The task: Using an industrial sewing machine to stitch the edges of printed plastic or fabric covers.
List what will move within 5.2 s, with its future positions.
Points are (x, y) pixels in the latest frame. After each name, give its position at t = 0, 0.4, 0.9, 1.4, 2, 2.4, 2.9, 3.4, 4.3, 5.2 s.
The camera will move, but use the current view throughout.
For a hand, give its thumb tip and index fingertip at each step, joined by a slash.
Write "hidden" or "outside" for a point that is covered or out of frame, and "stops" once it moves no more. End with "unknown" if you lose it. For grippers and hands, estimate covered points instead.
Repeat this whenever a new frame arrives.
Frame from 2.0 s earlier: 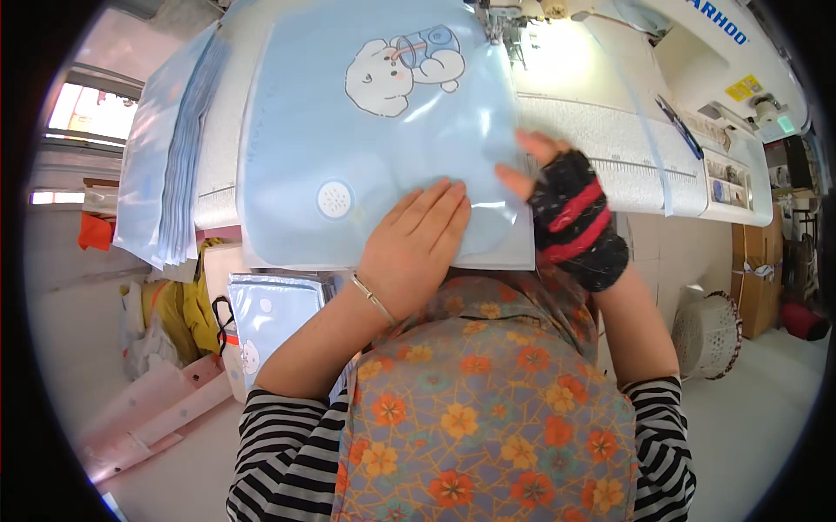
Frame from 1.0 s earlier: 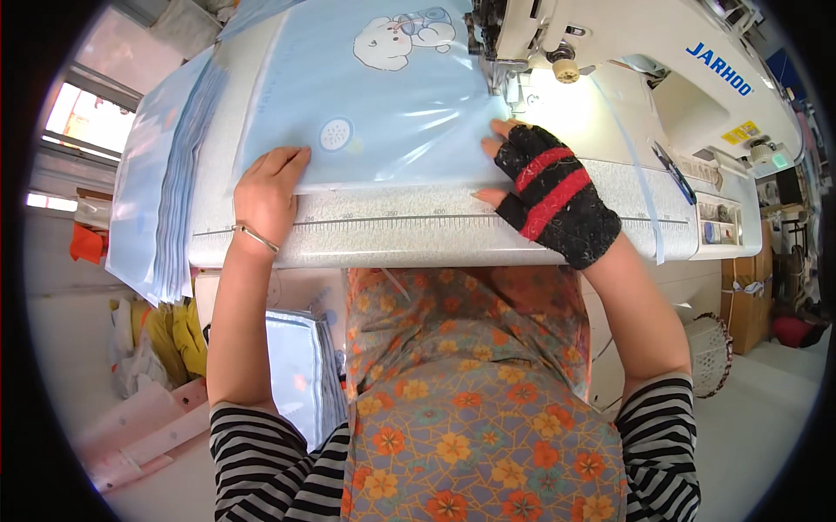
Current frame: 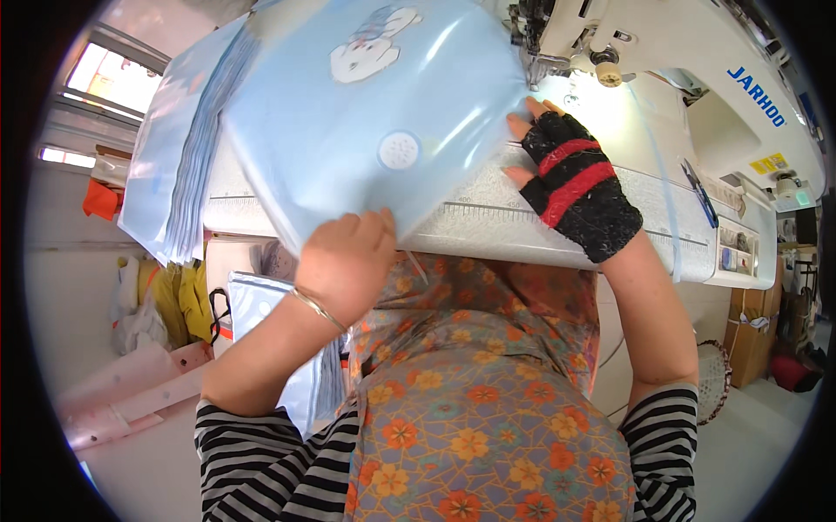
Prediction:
light blue puppy-print plastic cover: (372, 111) (379, 159) (396, 124) (389, 73) (370, 131) (397, 167) (401, 150) (410, 99) (409, 37) (376, 199)
left hand: (371, 248)/(378, 214) (471, 308)/(490, 271) (316, 231)/(319, 171) (295, 161)/(319, 131) (365, 288)/(381, 250) (480, 325)/(499, 290) (252, 245)/(228, 220) (268, 189)/(257, 156) (286, 103)/(286, 83) (460, 367)/(486, 359)
right hand: (518, 171)/(515, 118) (543, 201)/(523, 171) (547, 198)/(532, 164) (530, 171)/(521, 126) (515, 166)/(518, 119) (535, 177)/(528, 147) (541, 169)/(534, 143) (546, 171)/(535, 149) (538, 166)/(532, 130) (567, 117)/(568, 98)

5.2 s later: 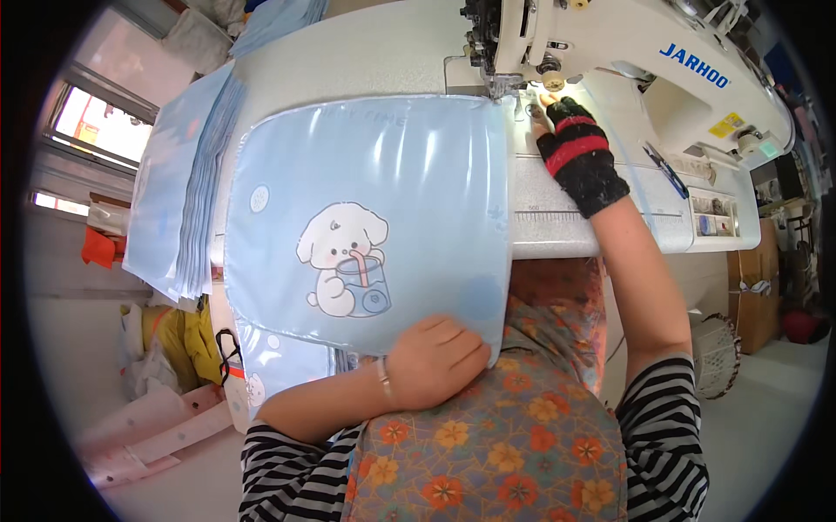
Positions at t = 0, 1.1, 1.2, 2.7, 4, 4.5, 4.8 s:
light blue puppy-print plastic cover: (372, 222) (368, 104) (367, 100) (271, 363) (251, 333) stops
light blue puppy-print plastic cover: (167, 176) (167, 176) (167, 176) (167, 176) (167, 176) (169, 169) (193, 130)
left hand: (466, 363)/(489, 351) (493, 186)/(501, 167) (490, 178)/(499, 161) (328, 381)/(322, 363) (217, 297)/(191, 286) (182, 190)/(180, 192) (207, 179)/(215, 168)
right hand: (537, 126)/(537, 108) (535, 154)/(506, 139) (534, 155)/(505, 140) (565, 125)/(548, 118) (578, 152)/(568, 146) (561, 164)/(549, 156) (555, 169)/(543, 160)

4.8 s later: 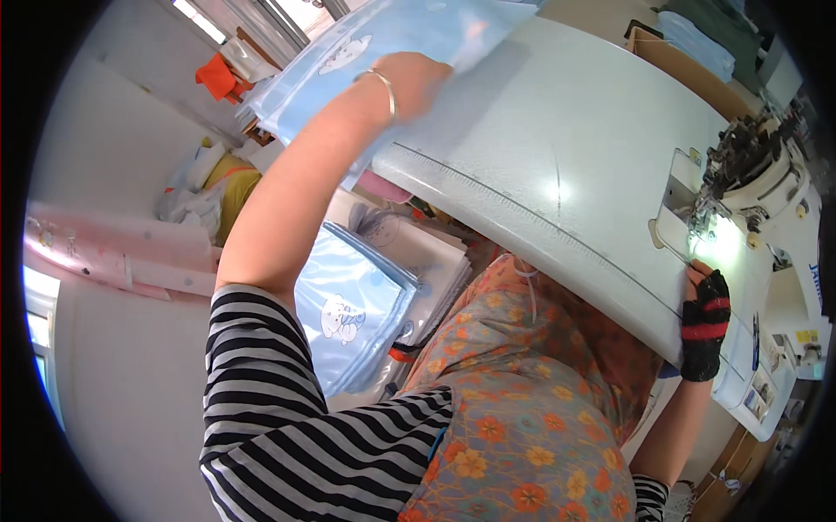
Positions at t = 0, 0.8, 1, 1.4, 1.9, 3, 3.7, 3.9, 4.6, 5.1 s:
light blue puppy-print plastic cover: (438, 37) (563, 239) (565, 239) (564, 230) (563, 224) (567, 240) (577, 255) (577, 255) (570, 254) (589, 270)
left hand: (424, 89)/(433, 84) (627, 141)/(618, 128) (622, 131)/(617, 123) (621, 125)/(620, 118) (673, 162)/(669, 141) (659, 230)/(669, 201) (671, 257)/(682, 224) (676, 248)/(687, 216) (668, 248)/(678, 218) (639, 291)/(663, 258)
right hand: (693, 285)/(690, 273) (643, 316)/(630, 296) (646, 316)/(636, 295) (642, 308)/(633, 288) (658, 282)/(669, 253) (629, 320)/(625, 311) (623, 342)/(623, 334) (629, 339)/(629, 329) (586, 342)/(592, 317) (596, 366)/(587, 350)

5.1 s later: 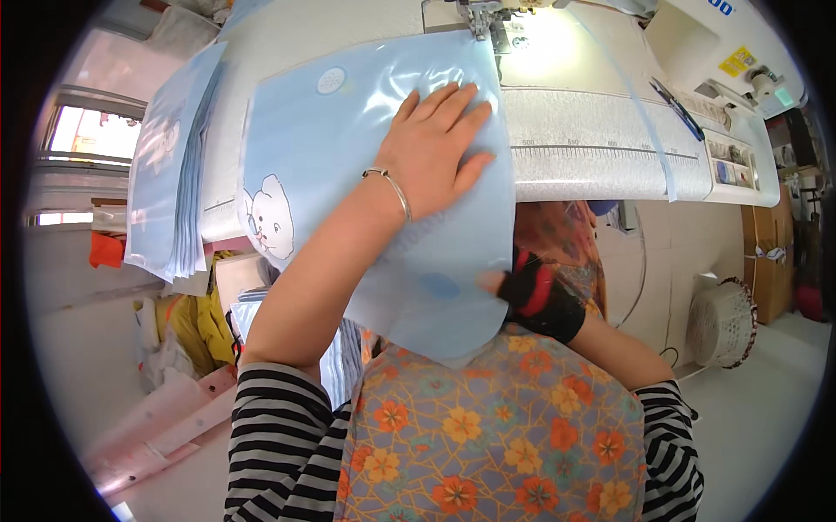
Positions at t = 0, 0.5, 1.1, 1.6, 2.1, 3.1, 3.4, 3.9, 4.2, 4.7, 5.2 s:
light blue puppy-print plastic cover: (379, 189) (383, 192) (376, 194) (373, 147) (368, 127) (364, 67) (360, 45) (339, 69) (331, 114) (355, 134) (350, 96)
left hand: (481, 160)/(480, 109) (259, 181)/(248, 174) (492, 158)/(485, 121) (484, 113)/(475, 78) (407, 224)/(424, 183) (276, 165)/(293, 138) (281, 136)/(298, 113) (314, 192)/(317, 158) (378, 247)/(379, 211) (472, 256)/(483, 212) (274, 198)/(287, 164)
right hand: (488, 265)/(472, 254) (458, 293)/(452, 270) (468, 294)/(465, 263) (465, 257)/(463, 239) (517, 227)/(502, 202) (500, 151)/(484, 117) (486, 119)/(483, 82) (487, 115)/(480, 68) (491, 111)/(479, 72) (508, 217)/(489, 199) (521, 176)/(485, 150)

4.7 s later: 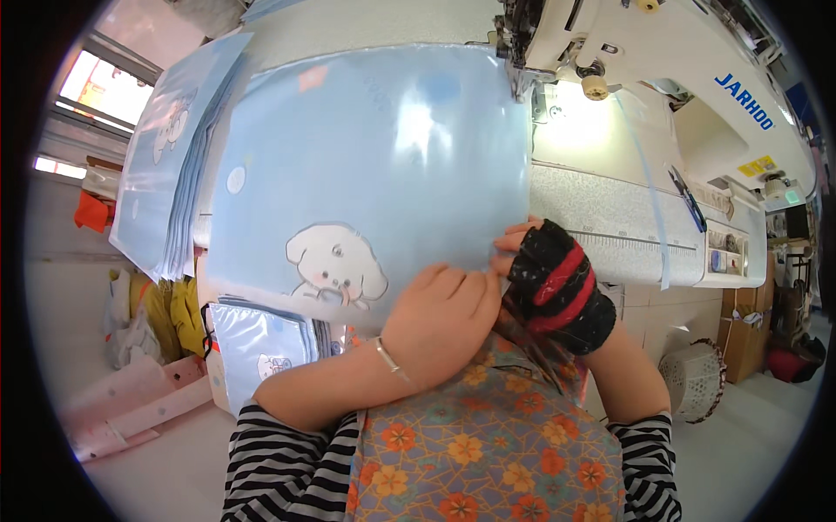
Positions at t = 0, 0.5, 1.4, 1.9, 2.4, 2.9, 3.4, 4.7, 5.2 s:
light blue puppy-print plastic cover: (372, 176) (374, 133) (357, 134) (388, 193) (391, 185) (398, 144) (402, 97) (383, 58) (346, 206)
left hand: (471, 319)/(489, 279) (275, 221)/(295, 189) (331, 272)/(343, 236) (465, 344)/(480, 316) (300, 279)/(274, 243) (257, 236)/(242, 201) (268, 179)/(256, 149) (270, 167)/(277, 139) (402, 374)/(416, 356)
right hand: (511, 284)/(497, 268) (529, 246)/(501, 218) (526, 161)/(517, 128) (537, 186)/(514, 161) (533, 190)/(519, 169) (534, 193)/(526, 180) (537, 184)/(527, 164) (528, 176)/(523, 154) (500, 206)/(493, 185)

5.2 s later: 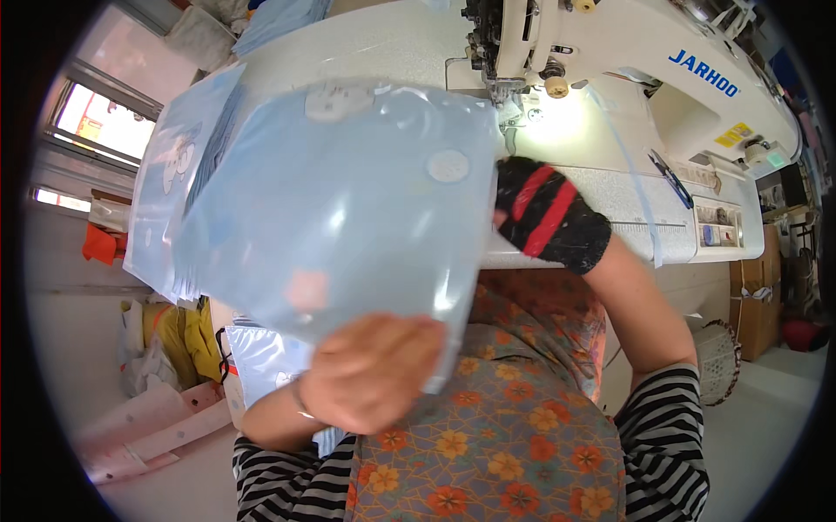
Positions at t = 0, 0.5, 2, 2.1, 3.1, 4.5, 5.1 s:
light blue puppy-print plastic cover: (353, 215) (386, 247) (362, 77) (361, 74) (291, 321) (270, 374) (270, 374)
light blue puppy-print plastic cover: (170, 170) (170, 170) (170, 170) (170, 170) (170, 170) (159, 198) (153, 189)
left hand: (412, 364)/(423, 345) (491, 366)/(516, 352) (478, 141)/(491, 130) (477, 136)/(489, 125) (356, 381)/(359, 353) (186, 201)/(184, 205) (174, 193)/(173, 197)
right hand: (495, 206)/(487, 188) (532, 160)/(501, 141) (530, 167)/(506, 137) (528, 166)/(506, 136) (556, 135)/(542, 130) (570, 193)/(559, 182) (571, 192)/(560, 181)

